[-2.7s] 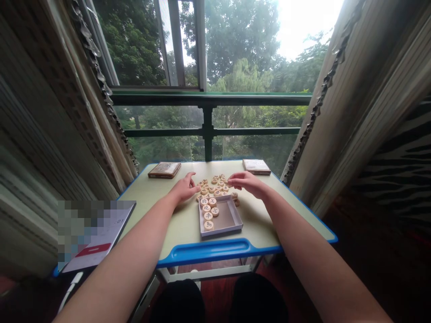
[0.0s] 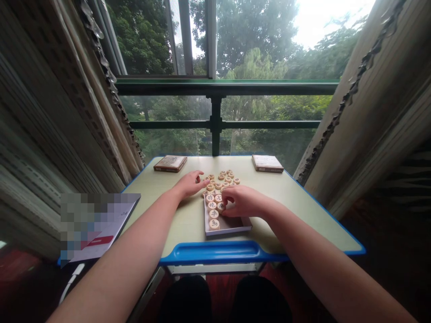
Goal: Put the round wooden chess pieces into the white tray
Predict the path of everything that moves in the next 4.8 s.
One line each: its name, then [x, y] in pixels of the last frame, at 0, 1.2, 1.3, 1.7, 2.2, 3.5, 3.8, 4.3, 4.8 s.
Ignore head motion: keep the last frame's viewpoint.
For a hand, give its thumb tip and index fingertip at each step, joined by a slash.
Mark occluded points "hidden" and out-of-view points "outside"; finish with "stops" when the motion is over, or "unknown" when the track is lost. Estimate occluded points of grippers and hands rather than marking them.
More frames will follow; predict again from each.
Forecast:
round wooden chess piece: hidden [244, 189] [241, 194] [231, 218] [229, 219] [223, 218] [223, 218] [223, 218] hidden
round wooden chess piece: [246, 202] [246, 202] [246, 202] hidden hidden hidden [246, 199] [244, 185] [225, 217]
left hand: [210, 181]/[204, 174] [204, 185]/[207, 176] stops
right hand: [225, 213]/[227, 207] [242, 192]/[245, 190] [239, 198]/[242, 195] [234, 225]/[236, 216] [234, 220]/[234, 215] [234, 207]/[236, 203] [251, 200]/[246, 192] [242, 192]/[242, 188] [232, 220]/[227, 214]

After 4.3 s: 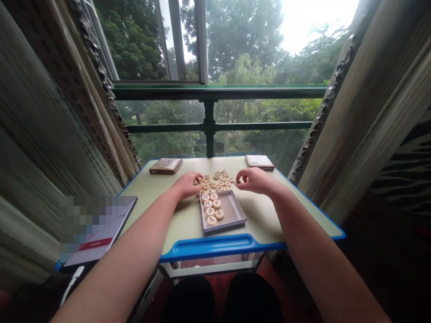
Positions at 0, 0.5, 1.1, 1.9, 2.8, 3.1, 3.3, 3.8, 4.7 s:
round wooden chess piece: [238, 182] [220, 212] stops
left hand: [200, 186]/[203, 178] [199, 186]/[203, 176] [200, 186]/[202, 175] [203, 182]/[208, 181] [203, 180]/[208, 180] [205, 181]/[209, 178] [205, 181]/[209, 178] [208, 177]/[206, 175] [212, 174]/[207, 171]
right hand: [236, 188]/[236, 185] [228, 214]/[223, 209] [223, 213]/[216, 211] [231, 180]/[224, 180] [230, 177]/[227, 177] [233, 177]/[228, 175] [234, 177]/[229, 172] [231, 172]/[230, 171] [224, 172]/[223, 164]

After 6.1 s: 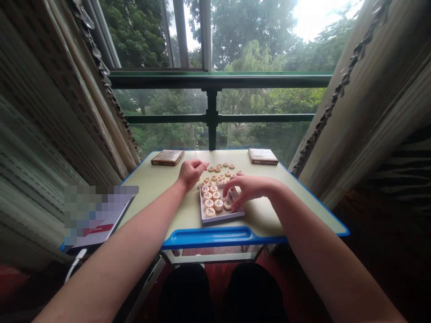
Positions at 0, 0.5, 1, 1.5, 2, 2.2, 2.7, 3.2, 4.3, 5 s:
round wooden chess piece: [228, 205] [227, 211] [224, 213] stops
left hand: [208, 163]/[206, 170] [209, 164]/[206, 172] [211, 166]/[208, 174] [211, 166]/[208, 174] [211, 166]/[208, 175] [210, 166]/[208, 175] [210, 166]/[207, 173] [212, 173]/[210, 177] [208, 174]/[209, 172] [219, 171]/[218, 171]
right hand: [233, 211]/[226, 198] [230, 210]/[230, 205] [228, 212]/[229, 207] [227, 212]/[229, 207] [225, 204]/[225, 197] [223, 206]/[225, 199] [225, 181]/[224, 182] [229, 170]/[226, 172] [231, 173]/[228, 172] [222, 171]/[219, 167]

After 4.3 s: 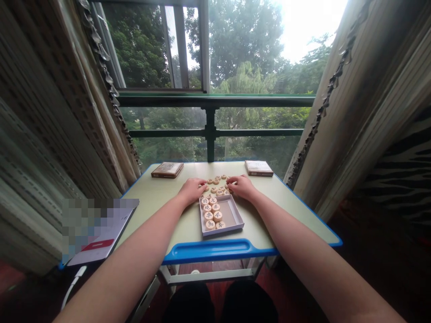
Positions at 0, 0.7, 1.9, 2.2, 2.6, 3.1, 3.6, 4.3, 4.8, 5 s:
round wooden chess piece: hidden hidden hidden [223, 188] [218, 185] [221, 191] [222, 221] [222, 221] [216, 223] [216, 223]
left hand: [207, 185]/[208, 183] [218, 182]/[216, 182] [211, 182]/[211, 182] [211, 181]/[210, 181] [219, 182]/[218, 183] [214, 176]/[212, 182] [213, 178]/[209, 183] stops
right hand: [229, 184]/[226, 183] [221, 183]/[218, 179] [223, 186]/[222, 186] [222, 187]/[222, 185] [216, 187]/[217, 183] [219, 196]/[219, 189] [222, 231]/[221, 217] [223, 229]/[219, 218] [231, 217]/[229, 218] [228, 222]/[226, 222]

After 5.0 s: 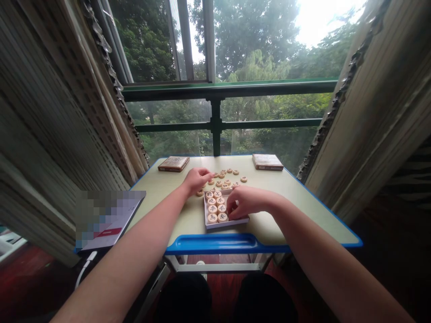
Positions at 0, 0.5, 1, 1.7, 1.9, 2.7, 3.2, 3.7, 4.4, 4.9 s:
left hand: [216, 174]/[212, 179] [216, 174]/[213, 179] [217, 173]/[213, 179] [212, 175]/[212, 178] [205, 179]/[210, 178] [205, 178]/[208, 177] [204, 179]/[207, 178] [209, 182]/[211, 178] [212, 177]/[214, 177] [208, 177]/[210, 175]
right hand: [232, 217]/[231, 217] [231, 217]/[227, 215] [232, 202]/[226, 205] [231, 191]/[226, 192] [231, 190]/[228, 189] [226, 193]/[224, 193] [232, 183]/[228, 183] [236, 183]/[230, 184] [238, 177]/[233, 176] [246, 176]/[239, 173]

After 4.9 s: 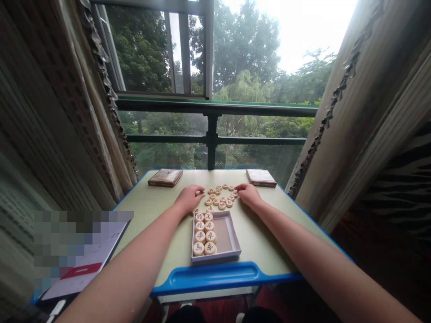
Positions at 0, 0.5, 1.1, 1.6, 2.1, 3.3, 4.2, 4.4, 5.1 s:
left hand: [203, 194]/[205, 191] [205, 195]/[205, 192] [206, 198]/[205, 192] [203, 196]/[203, 192] [199, 201]/[200, 190] [204, 200]/[204, 196] [198, 206]/[205, 192] [198, 207]/[205, 192] [203, 194]/[210, 195]
right hand: [242, 193]/[234, 189] [236, 194]/[229, 192] [224, 206]/[221, 202] [225, 204]/[222, 201] [232, 204]/[226, 201] [229, 200]/[226, 197] [236, 197]/[230, 195] [234, 197]/[226, 192] [221, 199]/[219, 195]

